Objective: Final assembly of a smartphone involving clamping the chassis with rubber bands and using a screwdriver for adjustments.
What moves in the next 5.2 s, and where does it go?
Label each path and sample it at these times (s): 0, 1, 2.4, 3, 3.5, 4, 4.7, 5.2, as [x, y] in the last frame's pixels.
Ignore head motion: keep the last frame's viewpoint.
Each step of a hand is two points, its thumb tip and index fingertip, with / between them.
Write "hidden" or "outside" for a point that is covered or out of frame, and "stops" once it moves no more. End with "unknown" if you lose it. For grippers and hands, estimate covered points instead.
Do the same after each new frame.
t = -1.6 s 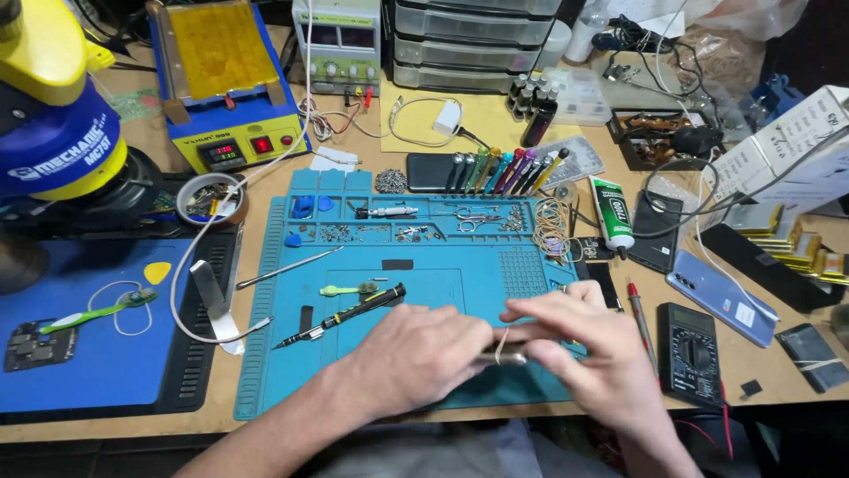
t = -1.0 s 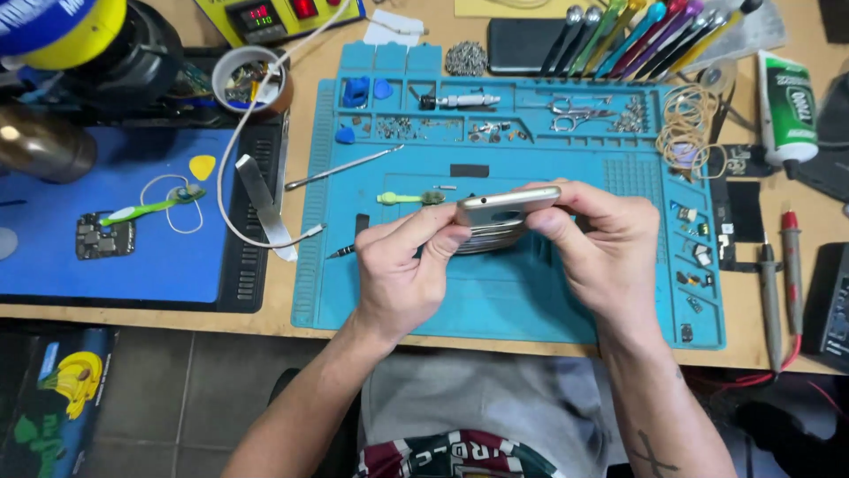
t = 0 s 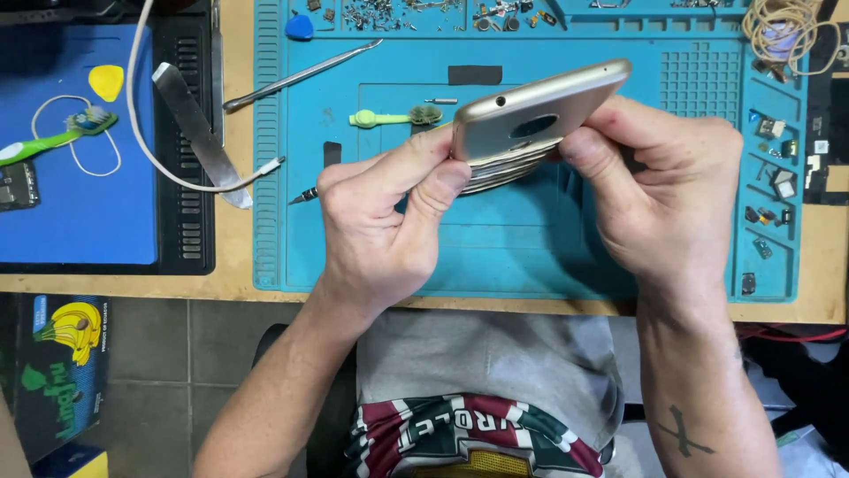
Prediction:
gold smartphone wrapped in rubber bands: [523, 133] [509, 173] [509, 194] [564, 191] [543, 195] [543, 195] [549, 200] [555, 199]
black and yellow precision screwdriver: [310, 195] [310, 195] [310, 195] [387, 162] [379, 127] [405, 168] [409, 160] [481, 142]
left hand: [458, 164]/[469, 125] [482, 158]/[460, 176] [482, 168]/[461, 196] [387, 202]/[352, 186] [424, 154]/[422, 144] [440, 170]/[428, 158] [449, 172]/[440, 161] [523, 176]/[493, 179]
right hand: [565, 122]/[556, 142] [529, 163]/[537, 169] [527, 214]/[555, 119] [569, 197]/[610, 100] [535, 213]/[579, 93] [553, 209]/[586, 111] [577, 181]/[588, 115] [578, 176]/[590, 97]

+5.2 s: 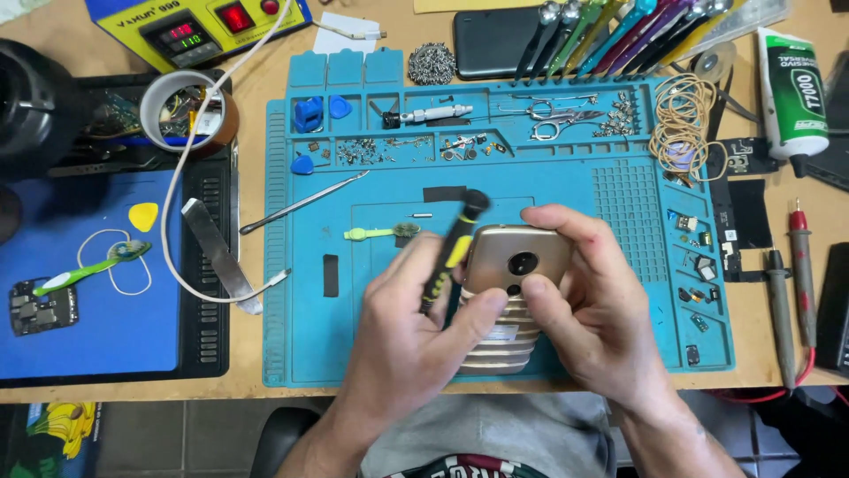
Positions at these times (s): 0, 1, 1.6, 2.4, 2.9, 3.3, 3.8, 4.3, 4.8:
gold smartphone wrapped in rubber bands: [511, 300] [505, 313] [505, 303] [508, 319] [496, 316] [554, 300] [463, 302] [502, 319] [525, 387]
black and yellow precision screwdriver: [446, 266] [454, 304] [428, 343] [423, 324] [395, 332] [428, 301] [376, 355] stops
left hand: [482, 286]/[460, 289] [489, 304]/[474, 285] [452, 322]/[458, 311] [462, 327]/[463, 314] [442, 329]/[448, 291] [423, 300]/[423, 272] [477, 308]/[466, 265] [530, 318]/[540, 274] [542, 362]/[575, 354]
right hand: [528, 279]/[531, 216] [523, 304]/[524, 220] [527, 295]/[517, 276] [549, 261]/[528, 246] [547, 260]/[529, 226] [630, 245]/[614, 212] [642, 256]/[644, 204] [709, 171]/[716, 183] [728, 390]/[700, 363]

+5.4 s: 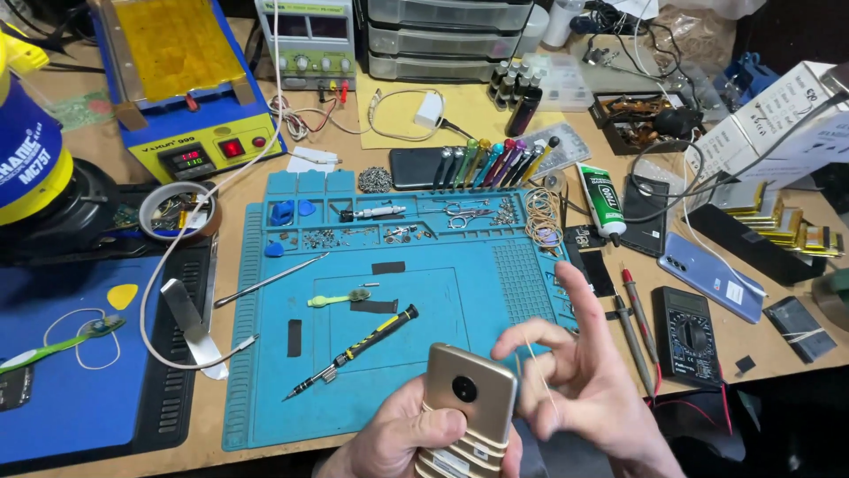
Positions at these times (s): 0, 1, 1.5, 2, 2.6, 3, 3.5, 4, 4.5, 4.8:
gold smartphone wrapped in rubber bands: [464, 425] [440, 408] [502, 448] [478, 397] [488, 322] [496, 394] [438, 295] [454, 289] [447, 289] [447, 290]
beige rubber band: [539, 374] [517, 395] [499, 460] [520, 395] [541, 348] [534, 395] [446, 289] [453, 298] [446, 297] [446, 295]
left hand: [464, 413]/[515, 403] [454, 391]/[478, 366] [506, 475]/[535, 453] [489, 398]/[505, 367] [492, 308]/[531, 284] [514, 391]/[538, 395] [432, 294]/[444, 266] [417, 306]/[427, 287] [410, 306]/[427, 283] [409, 305]/[429, 287]
right hand: [545, 411]/[558, 269] [665, 391]/[655, 319] outside/[497, 458] [589, 452]/[620, 392] [539, 369]/[635, 279] [543, 381]/[535, 294] [471, 273]/[477, 274] [484, 281]/[496, 281] [477, 282]/[490, 283] [475, 281]/[484, 281]

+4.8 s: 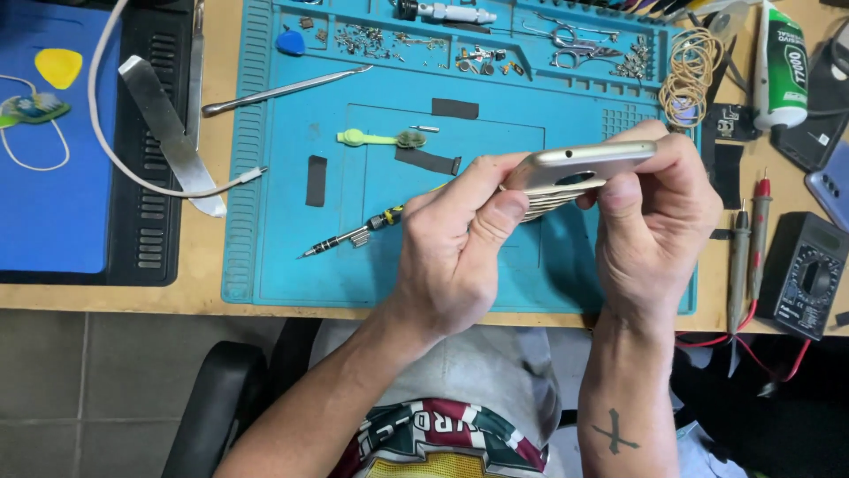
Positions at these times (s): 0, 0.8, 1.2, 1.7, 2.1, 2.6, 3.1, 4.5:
gold smartphone wrapped in rubber bands: [568, 181] [547, 173] [552, 219] [545, 229] [553, 241] [569, 256] [570, 261] [571, 268]
beige rubber band: [564, 189] [546, 170] [558, 203] [553, 208] [553, 221] [574, 256] [572, 265] [572, 263]
left hand: [516, 195]/[541, 171] [522, 182]/[525, 155] [543, 200]/[542, 173] [544, 201]/[545, 176] [556, 240]/[548, 175] [566, 278]/[552, 199] [550, 276]/[546, 214] [546, 267]/[551, 211]
right hand: [619, 176]/[615, 178] [574, 175]/[576, 163] [581, 205]/[579, 177] [568, 210]/[566, 179] [582, 224]/[574, 185] [595, 267]/[579, 212] [580, 265]/[567, 232] [567, 266]/[577, 258]

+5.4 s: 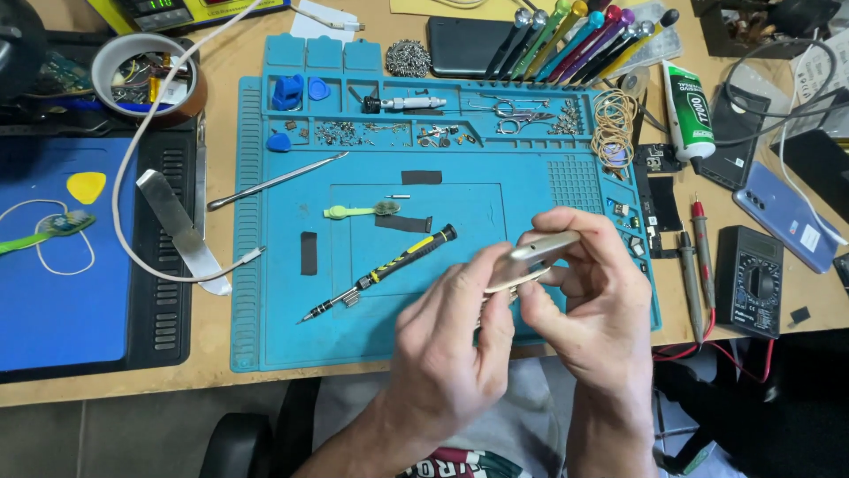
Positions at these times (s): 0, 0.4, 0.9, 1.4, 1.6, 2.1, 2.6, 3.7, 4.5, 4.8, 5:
gold smartphone wrapped in rubber bands: [525, 270] [503, 290] [509, 315] [517, 325] [517, 334] [511, 312] [507, 291] [516, 281] stops
black and yellow precision screwdriver: [378, 274] [378, 274] [378, 274] [378, 274] [378, 274] [378, 274] [378, 274] [478, 324] [490, 330] [491, 330] [484, 327]
beige rubber band: [520, 280] [506, 273] [511, 286] [521, 297] [529, 321] [532, 308] [527, 290] [550, 274] stops
left hand: [500, 292]/[502, 248] [483, 272]/[501, 242] [485, 278]/[513, 247] [493, 288]/[512, 241] [505, 301]/[512, 253] [495, 319]/[502, 297] [495, 297]/[485, 262] [530, 309]/[517, 307] [537, 310]/[527, 306] [537, 307]/[528, 304] [531, 305]/[521, 303]
right hand: [525, 281]/[538, 228] [523, 291]/[538, 230] [540, 307]/[545, 235] [564, 361]/[539, 225] [583, 329]/[548, 221] [544, 300]/[541, 284] [531, 288]/[518, 279] [538, 273]/[517, 271] stops

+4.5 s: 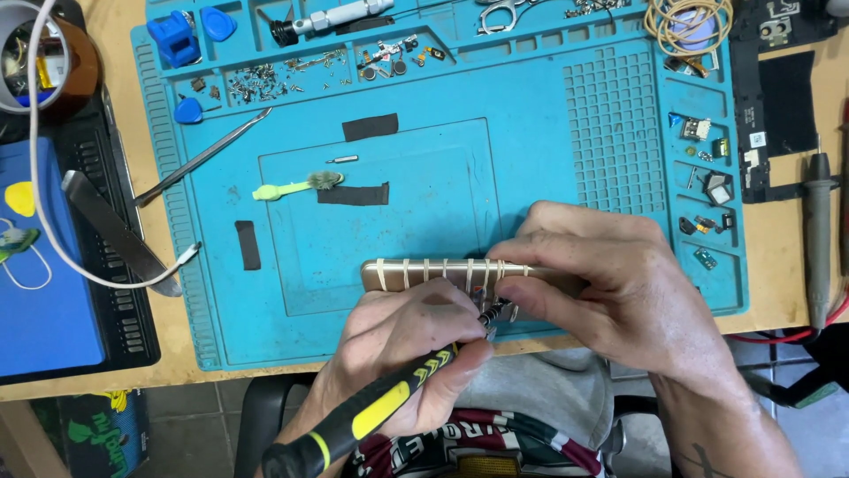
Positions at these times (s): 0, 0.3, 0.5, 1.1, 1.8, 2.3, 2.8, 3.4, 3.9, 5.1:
gold smartphone wrapped in rubber bands: [472, 281] [473, 282] [472, 281] [472, 294] [481, 279] [475, 298] [480, 298] [486, 302] [487, 307] [480, 294]
black and yellow precision screwdriver: [414, 374] [416, 374] [407, 368] [408, 346] [379, 287] [449, 183] [460, 192] [471, 202] [475, 210] [466, 255]
beige rubber band: [523, 276] [523, 277] [522, 276] [518, 297] [505, 285] [501, 300] [504, 298] [503, 302] [506, 310] [515, 289]
left hand: [484, 345]/[478, 333] [483, 341]/[478, 332] [473, 340]/[471, 327] [414, 306]/[407, 314] [445, 352]/[457, 320] [481, 220]/[484, 232] [490, 231]/[485, 231] [499, 236]/[486, 238] [498, 240]/[492, 237] [475, 296]/[456, 259]
right hand: [502, 285]/[481, 267] [500, 285]/[481, 268] [501, 283]/[480, 270] [523, 314]/[489, 259] [504, 258]/[461, 234] [492, 257]/[472, 254] [496, 257]/[509, 278] [510, 252]/[511, 275] [515, 273]/[521, 286] [515, 301]/[469, 258]

